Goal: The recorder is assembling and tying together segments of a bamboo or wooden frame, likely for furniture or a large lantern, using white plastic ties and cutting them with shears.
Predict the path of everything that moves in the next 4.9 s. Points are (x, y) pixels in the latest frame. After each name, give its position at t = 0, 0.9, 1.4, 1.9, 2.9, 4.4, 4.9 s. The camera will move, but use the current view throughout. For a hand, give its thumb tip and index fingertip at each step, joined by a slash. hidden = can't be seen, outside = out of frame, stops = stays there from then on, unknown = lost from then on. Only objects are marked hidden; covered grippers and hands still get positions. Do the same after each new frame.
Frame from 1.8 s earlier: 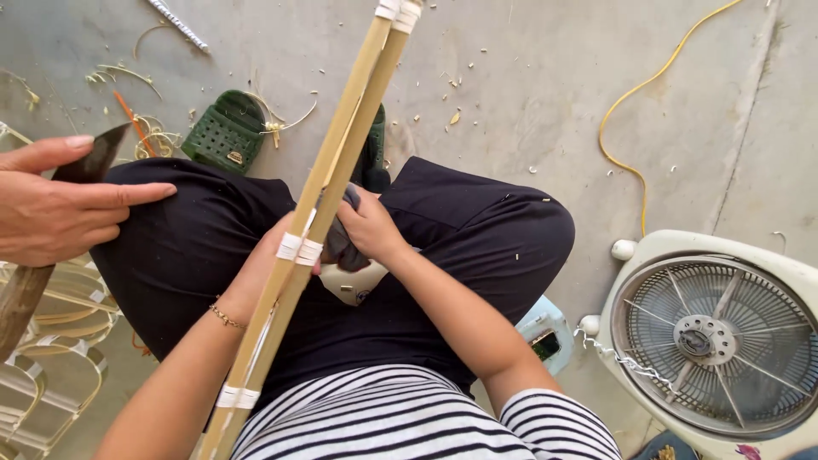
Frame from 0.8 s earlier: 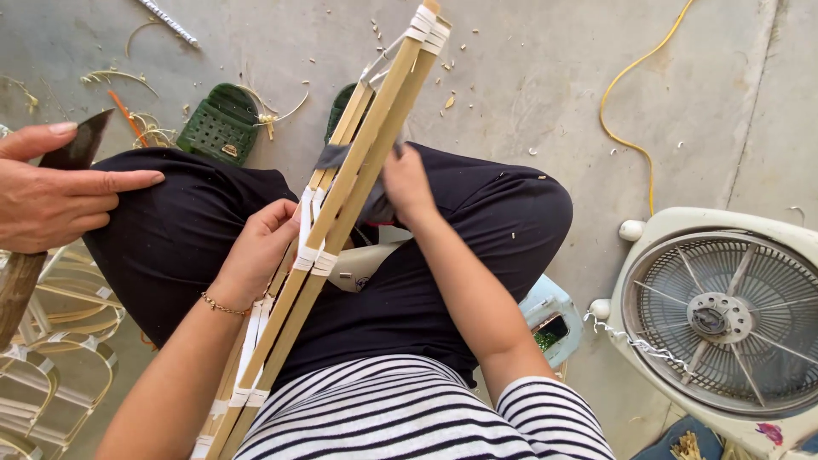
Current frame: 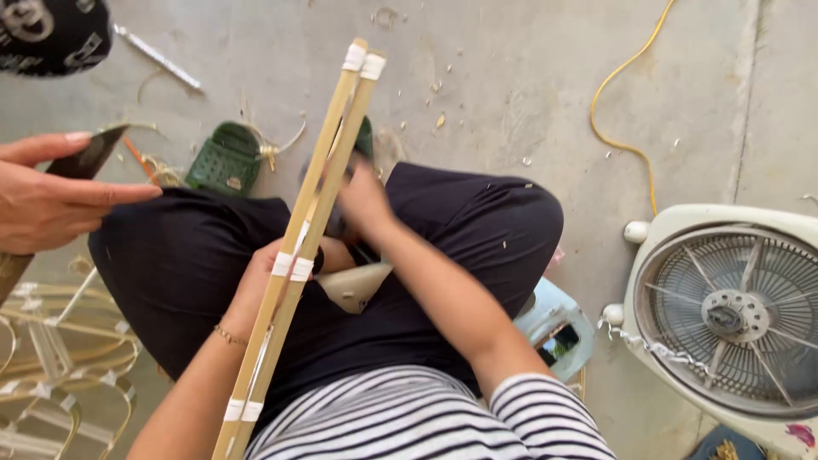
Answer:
U-shaped bamboo frame with white rungs: (294, 262) (293, 285) (298, 277) (249, 247) (302, 168) (322, 154) (293, 143)
gray cloth: (340, 179) (367, 176) (359, 215) (357, 248) (363, 141) (338, 173) (312, 229)
left hand: (307, 259)/(315, 255) (309, 261)/(316, 264) (308, 263)/(316, 262) (292, 236)/(310, 251) (282, 237)/(312, 247) (297, 248)/(304, 232) (285, 244)/(293, 238)
right hand: (325, 161)/(331, 156) (365, 130)/(352, 137) (343, 171)/(343, 188) (348, 220)/(333, 230) (368, 119)/(352, 122) (320, 145)/(314, 162) (302, 182)/(298, 179)

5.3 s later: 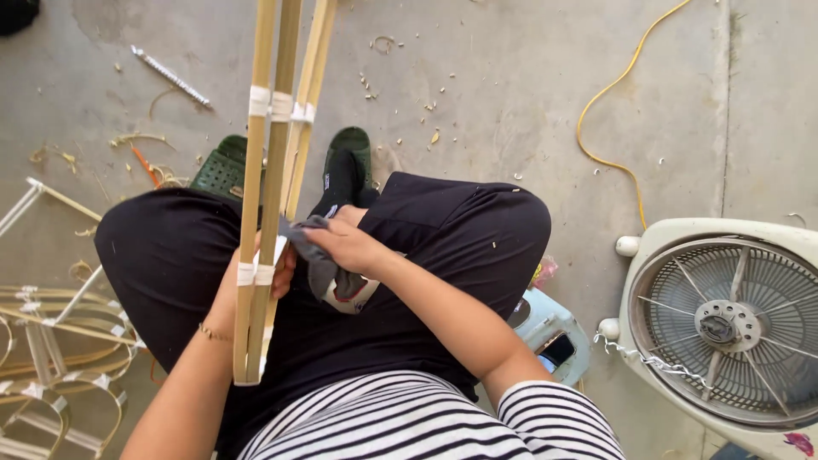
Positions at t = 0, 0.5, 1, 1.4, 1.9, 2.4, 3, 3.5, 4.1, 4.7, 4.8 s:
U-shaped bamboo frame with white rungs: (277, 153) (358, 143) (333, 126) (313, 94) (335, 84) (315, 98) (281, 122) (287, 111) (176, 161) (239, 152) (439, 197)
gray cloth: (320, 259) (344, 150) (334, 170) (317, 187) (301, 237) (308, 230) (350, 224) (324, 207) (337, 217) (308, 218) (287, 205)
left hand: (265, 237)/(286, 251) (297, 245)/(316, 236) (295, 246)/(302, 229) (292, 247)/(294, 238) (287, 246)/(296, 225) (292, 253)/(297, 228) (281, 249)/(287, 242) (290, 234)/(307, 229) (293, 246)/(305, 226) (296, 245)/(300, 226) (294, 239)/(299, 218)
right hand: (311, 219)/(306, 224) (349, 135)/(346, 145) (320, 174)/(319, 163) (306, 192)/(307, 185) (306, 200)/(308, 188) (301, 201)/(301, 184) (351, 200)/(332, 198) (316, 202)/(319, 187) (332, 193)/(330, 188) (302, 212)/(314, 211) (297, 215)/(309, 214)

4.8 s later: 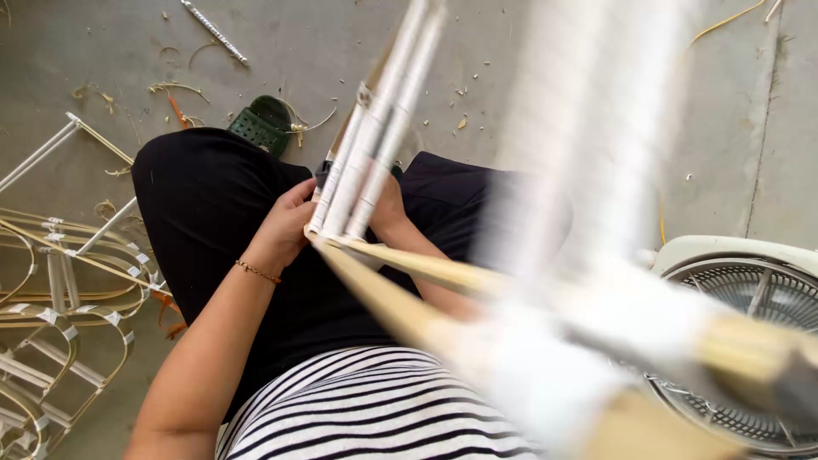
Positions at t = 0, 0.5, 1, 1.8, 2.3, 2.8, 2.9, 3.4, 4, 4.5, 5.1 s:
U-shaped bamboo frame with white rungs: (473, 179) (350, 100) (335, 82) (241, 117) (143, 185) (185, 251) (201, 256) (221, 266) (236, 288) (189, 227) (265, 147)
gray cloth: (325, 172) (341, 225) (348, 177) (391, 172) (351, 159) (340, 200) (337, 184) (335, 168) (340, 168) (605, 234) (547, 252)
left hand: (328, 205)/(335, 188) (324, 200)/(330, 198) (325, 199)/(328, 195) (320, 200)/(328, 178) (321, 202)/(341, 191) (322, 204)/(331, 200) (322, 201)/(329, 195) (322, 201)/(322, 186) (324, 200)/(325, 198) (316, 191)/(324, 187) (356, 237)/(362, 244)
right hand: (334, 182)/(344, 184) (337, 185)/(341, 172) (338, 171)/(344, 162) (393, 139)/(381, 146) (353, 154)/(357, 142) (330, 179)/(332, 179) (332, 169)/(345, 169) (335, 163)/(355, 164) (333, 167)/(351, 165) (633, 230)/(618, 220) (533, 246)/(582, 205)

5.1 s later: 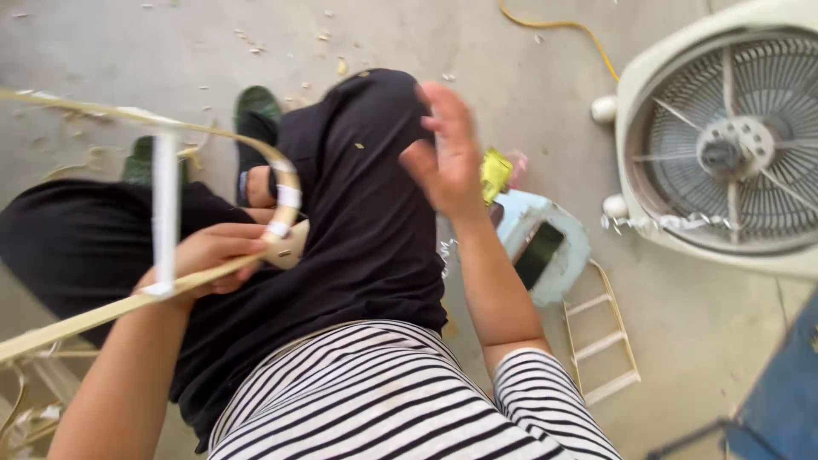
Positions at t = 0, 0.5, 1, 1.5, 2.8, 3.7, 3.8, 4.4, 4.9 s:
U-shaped bamboo frame with white rungs: (115, 204) (153, 81) (96, 143) (95, 135) (147, 234) (164, 191) (166, 192) (193, 161) (208, 161)
gray cloth: (478, 166) (455, 200) (455, 200) (455, 200) (455, 200) (417, 133) (315, 161) (192, 226) (239, 282)
left hand: (263, 245)/(278, 248) (143, 213)/(179, 190) (154, 192)/(171, 173) (180, 200)/(198, 184) (173, 209)/(201, 217) (216, 221)/(239, 219) (227, 233)/(240, 221) (221, 243)/(230, 235) (235, 252)/(239, 243)
right hand: (405, 159)/(431, 96) (286, 132)/(274, 115) (221, 264)/(209, 204) (239, 274)/(231, 216) (480, 125)/(485, 113) (445, 114)/(444, 106) (332, 144)/(333, 127) (208, 240)/(182, 229) (215, 246)/(191, 235)

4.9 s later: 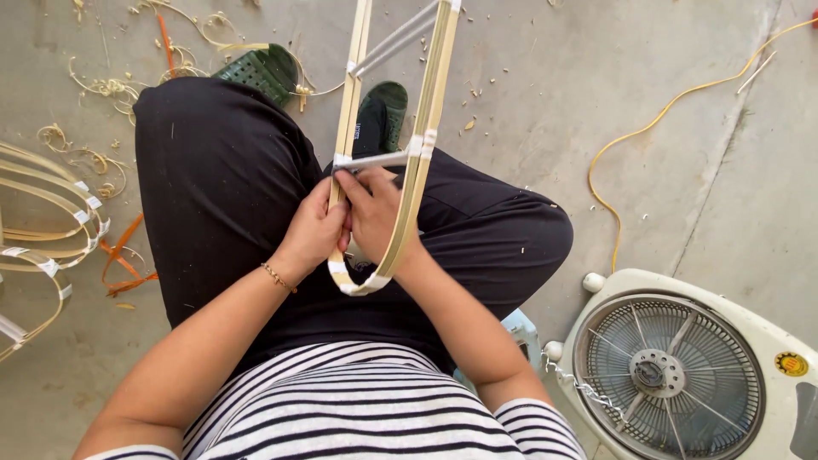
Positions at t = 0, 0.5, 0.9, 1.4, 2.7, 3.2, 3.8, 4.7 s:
U-shaped bamboo frame with white rungs: (390, 115) (404, 120) (410, 127) (404, 163) (389, 176) (375, 220) (373, 230) (412, 71)
gray cloth: (354, 249) (356, 247) (426, 216) (390, 200) (399, 235) (443, 225) (495, 130) hidden
left hand: (345, 204)/(353, 199) (346, 206)/(357, 197) (351, 213)/(370, 195) (358, 191)/(365, 207) (348, 216)/(360, 219) (359, 228)/(371, 223) (372, 212)/(375, 223) (349, 70)/(356, 64)
right hand: (352, 200)/(342, 176) (358, 208)/(345, 187) (419, 188)/(406, 172) (382, 171)/(380, 159) (419, 191)/(414, 170) (449, 160)/(439, 147) (448, 160)/(472, 127) (562, 209)/(579, 171)

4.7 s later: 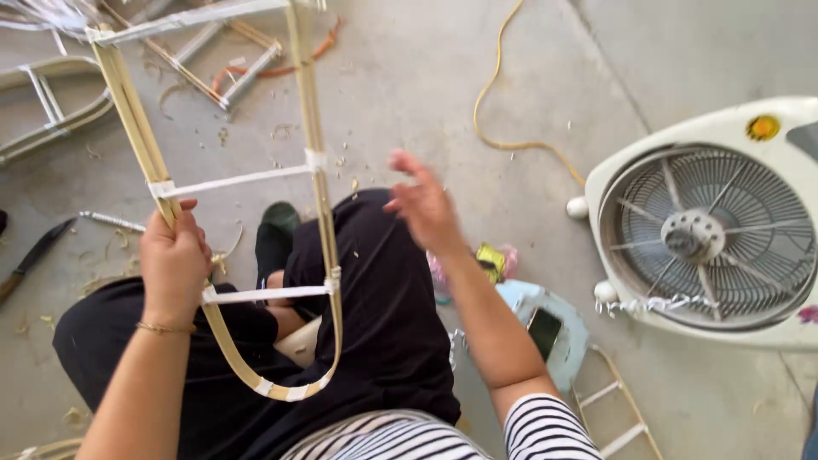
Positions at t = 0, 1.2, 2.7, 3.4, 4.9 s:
U-shaped bamboo frame with white rungs: (236, 185) (172, 272) (216, 211) (185, 252) hidden
left hand: (190, 212)/(198, 207) outside (119, 267)/(138, 216) (86, 286)/(105, 229) (187, 218)/(162, 221)
right hand: (400, 185)/(403, 154) (310, 237)/(290, 175) (315, 241)/(318, 145) (281, 322)/(280, 229) (416, 271)/(414, 262)

